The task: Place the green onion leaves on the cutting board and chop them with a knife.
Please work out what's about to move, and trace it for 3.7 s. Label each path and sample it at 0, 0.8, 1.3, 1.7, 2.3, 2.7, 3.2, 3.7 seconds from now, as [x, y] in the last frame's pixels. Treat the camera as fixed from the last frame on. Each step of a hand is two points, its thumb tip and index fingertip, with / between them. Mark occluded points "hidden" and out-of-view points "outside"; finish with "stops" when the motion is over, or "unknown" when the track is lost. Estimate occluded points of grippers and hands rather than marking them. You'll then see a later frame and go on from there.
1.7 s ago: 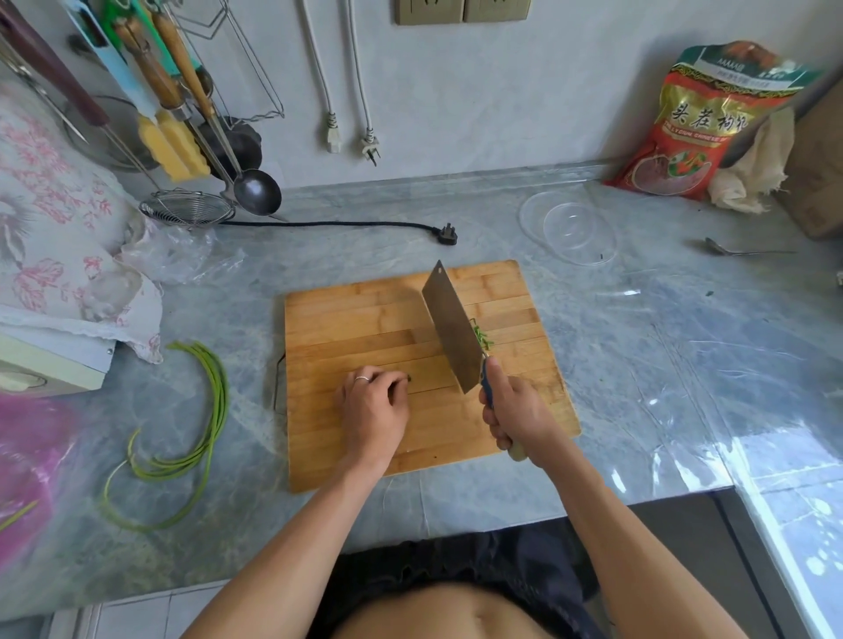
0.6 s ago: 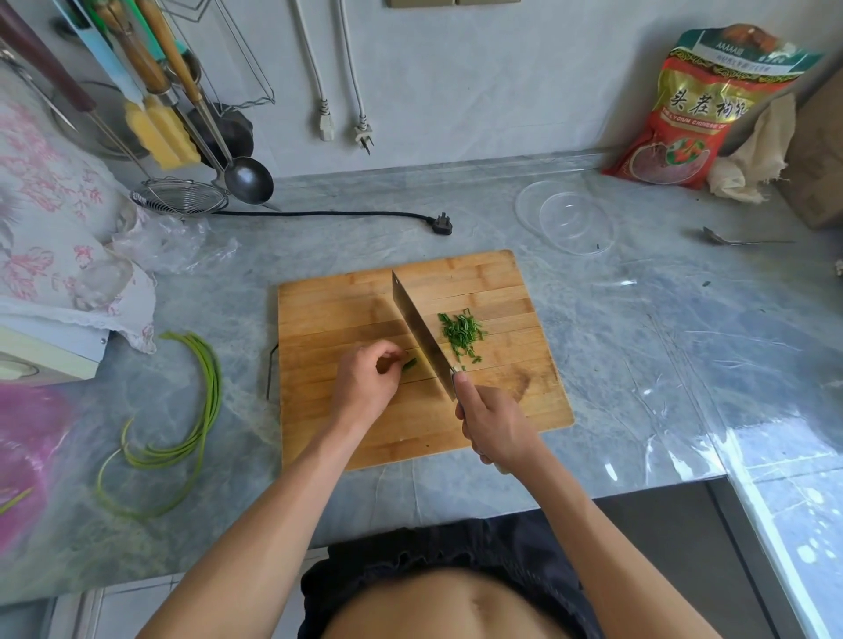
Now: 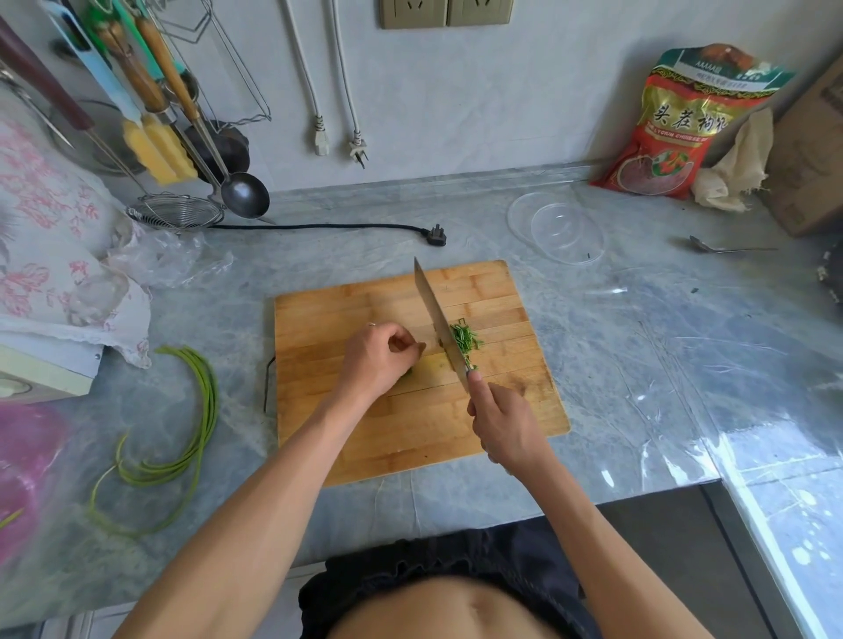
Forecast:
cleaver with blue handle: [444, 328] [405, 353] [393, 361] [389, 359] [361, 336] [372, 331] [411, 314] [406, 338]
short bunch of green onion leaves: [410, 369] [394, 380] [395, 381] [393, 386] [391, 386] [399, 381] [408, 374] [402, 381]
left hand: [420, 345]/[415, 349] [397, 384]/[396, 376] [399, 383]/[398, 380] [401, 382]/[400, 381] [397, 384]/[398, 387] [398, 385]/[400, 384] [400, 383]/[404, 378] [395, 381]/[398, 374]
right hand: [470, 367]/[474, 419] [441, 391]/[455, 440] [435, 395]/[454, 435] [429, 398]/[442, 434] [394, 371]/[418, 409] [403, 368]/[423, 407] [442, 347]/[456, 396] [438, 372]/[447, 420]

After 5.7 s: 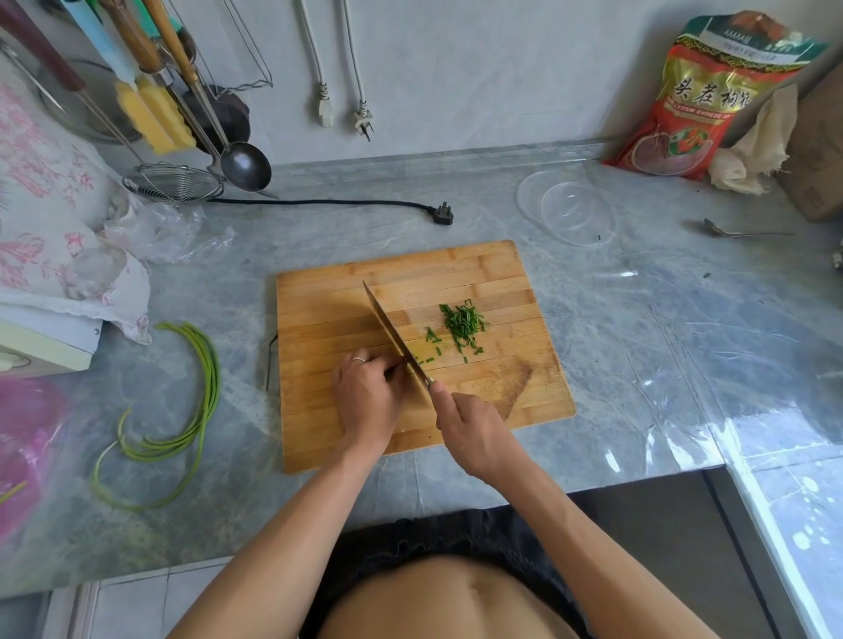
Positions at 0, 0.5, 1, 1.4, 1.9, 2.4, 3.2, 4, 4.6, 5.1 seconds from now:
cleaver with blue handle: [399, 339] [388, 326] [380, 325] [377, 315] [384, 295] [408, 286] [428, 307] [419, 327] [419, 333] [396, 344]
left hand: [398, 364]/[406, 365] [403, 362]/[405, 374] [400, 360]/[404, 374] [398, 366]/[403, 375] [400, 368]/[403, 368] [396, 366]/[400, 367] [404, 365]/[406, 359] [385, 360]/[394, 350] [386, 367]/[393, 356] [398, 364]/[400, 365]
right hand: [436, 378]/[445, 424] [429, 370]/[421, 402] [410, 369]/[422, 404] [405, 364]/[412, 400] [410, 327]/[419, 376] [438, 316]/[441, 366] [462, 333]/[465, 384] [451, 356]/[455, 410] [450, 363]/[457, 415] [431, 386]/[438, 426]

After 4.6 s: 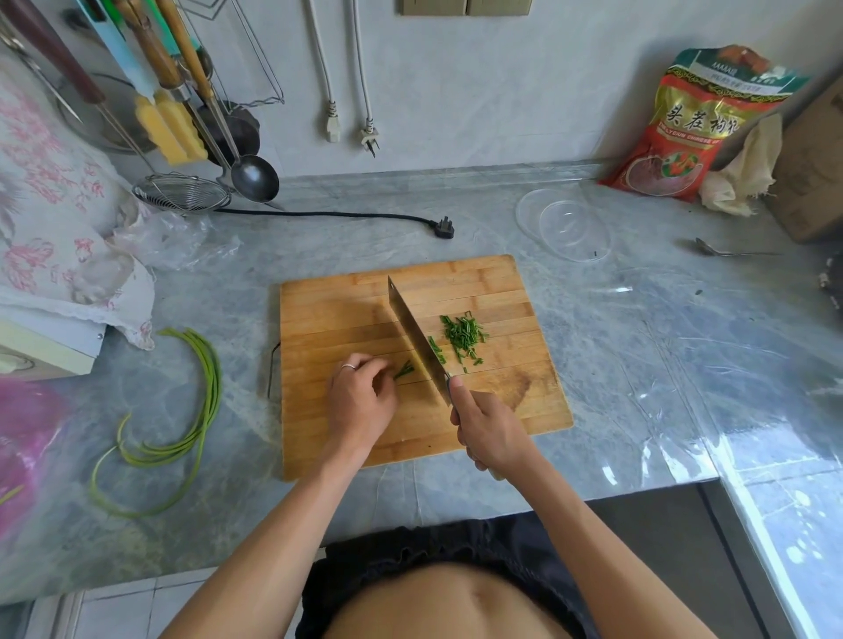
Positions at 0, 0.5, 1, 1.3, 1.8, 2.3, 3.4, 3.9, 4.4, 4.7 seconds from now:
cleaver with blue handle: [421, 343] [399, 353] [384, 334] [378, 329] [383, 336] [368, 315] [401, 326] [383, 341] [377, 326] [373, 325]
left hand: [387, 376]/[394, 365] [400, 373]/[400, 374] [402, 371]/[402, 383] [400, 371]/[403, 383] [402, 372]/[405, 379] [395, 373]/[397, 382] [371, 373]/[383, 363] [387, 396]/[394, 378] [390, 401]/[395, 386] [388, 397]/[396, 385]
right hand: [452, 372]/[458, 423] [433, 394]/[439, 434] [415, 376]/[418, 414] [420, 370]/[413, 404] [433, 393]/[428, 390] [400, 353]/[412, 393] [435, 356]/[441, 407] [414, 376]/[424, 429] [402, 368]/[404, 401] [399, 374]/[406, 408]

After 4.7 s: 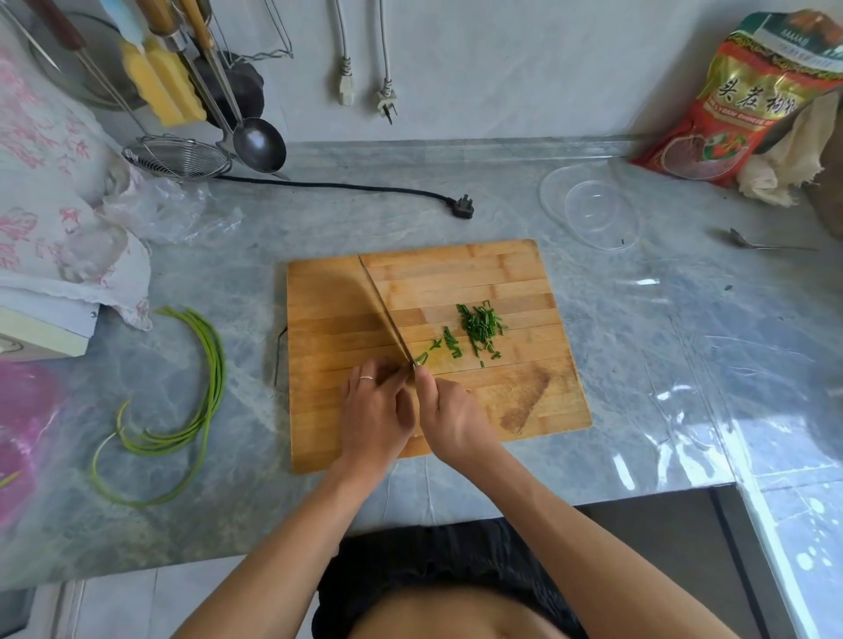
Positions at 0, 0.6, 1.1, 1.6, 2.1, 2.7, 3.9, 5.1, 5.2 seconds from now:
cleaver with blue handle: [389, 316] [398, 290] [414, 317] [382, 332] [373, 314] [412, 293] [407, 336] [458, 335] [451, 337]
left hand: [400, 390]/[409, 377] [394, 381]/[408, 368] [382, 373]/[388, 364] [379, 400]/[391, 378] [390, 397]/[393, 374] [387, 381]/[392, 370] [367, 375]/[374, 364] [404, 388]/[414, 378] [406, 380]/[416, 371]
right hand: [416, 371]/[421, 405] [423, 334]/[426, 390] [446, 349]/[449, 403] [418, 373]/[425, 423] [403, 356]/[412, 407] [443, 329]/[440, 384] [449, 362]/[448, 414] [497, 366]/[497, 421] [491, 385]/[506, 427]

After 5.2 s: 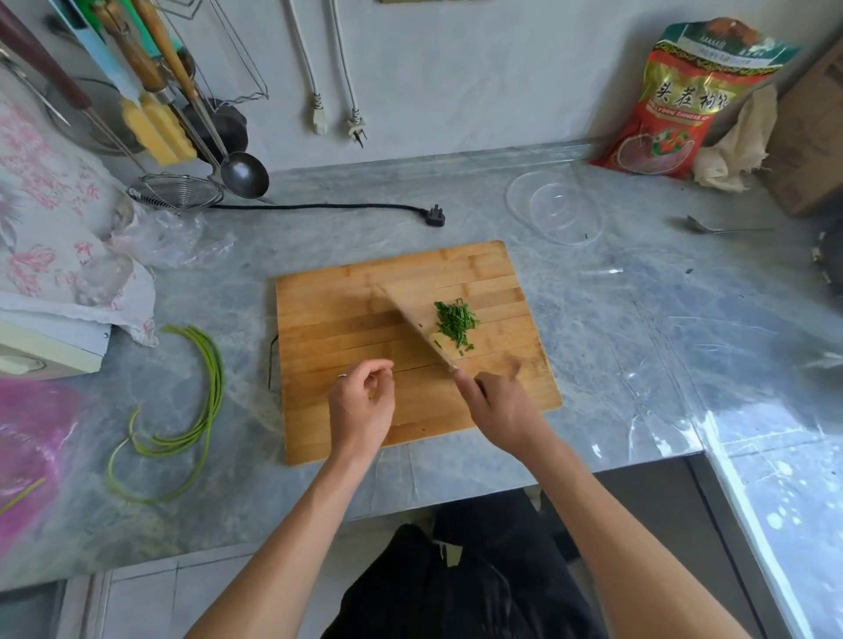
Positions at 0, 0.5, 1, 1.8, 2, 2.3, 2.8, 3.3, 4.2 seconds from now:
cleaver with blue handle: [420, 329] [448, 354] [466, 342] [467, 341] [471, 311] [493, 282] [501, 289] [475, 309] [505, 279]
left hand: [384, 372]/[393, 363] [413, 345]/[415, 319] [440, 320]/[453, 306] [432, 314]/[458, 291] [421, 317]/[437, 300] [443, 325]/[447, 321] [436, 315]/[439, 338] [405, 336]/[406, 327] [450, 313]/[436, 294]
right hand: [457, 369]/[476, 408] [471, 395]/[499, 392] [483, 379]/[515, 378] [486, 375]/[515, 377] [503, 350]/[524, 375] [536, 313]/[521, 352] [539, 315]/[523, 358] [516, 324]/[512, 373] [539, 309]/[543, 354]

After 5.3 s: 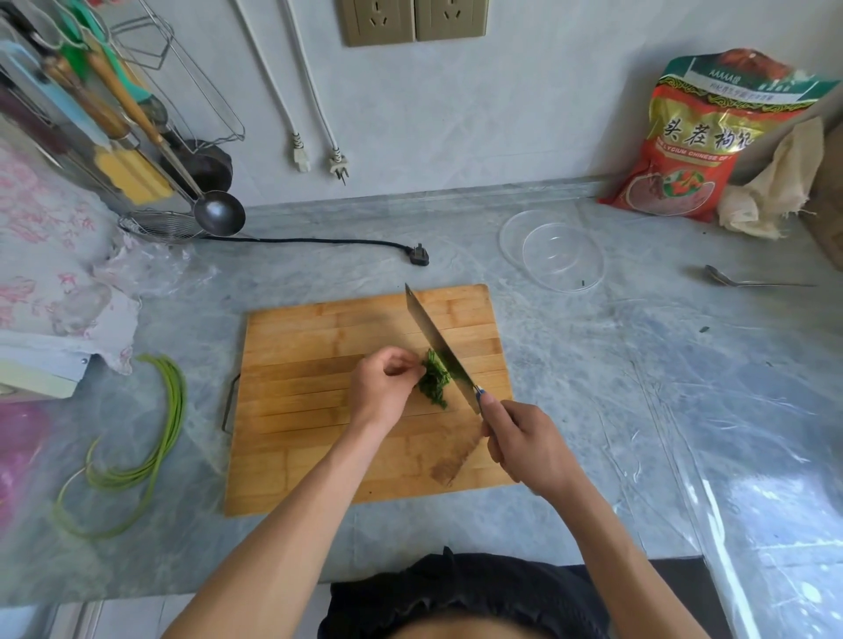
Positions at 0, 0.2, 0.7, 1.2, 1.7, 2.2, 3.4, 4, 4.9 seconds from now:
cleaver with blue handle: [444, 349] [445, 352] [448, 351] [435, 390] [417, 412] [464, 353] [467, 331] [483, 346] [381, 360]
left hand: [423, 367]/[420, 360] [417, 361]/[421, 355] [415, 372]/[421, 370] [395, 351]/[412, 346] [413, 359]/[421, 363] [395, 347]/[399, 342] [413, 372]/[430, 364] [415, 369]/[426, 362] [308, 425]/[313, 417]
right hand: [482, 391]/[490, 442] [486, 392]/[489, 443] [488, 390]/[489, 440] [461, 433]/[501, 454] [442, 453]/[479, 459] [484, 409]/[516, 445] [502, 389]/[500, 429] [522, 380]/[496, 421] [431, 388]/[415, 442]

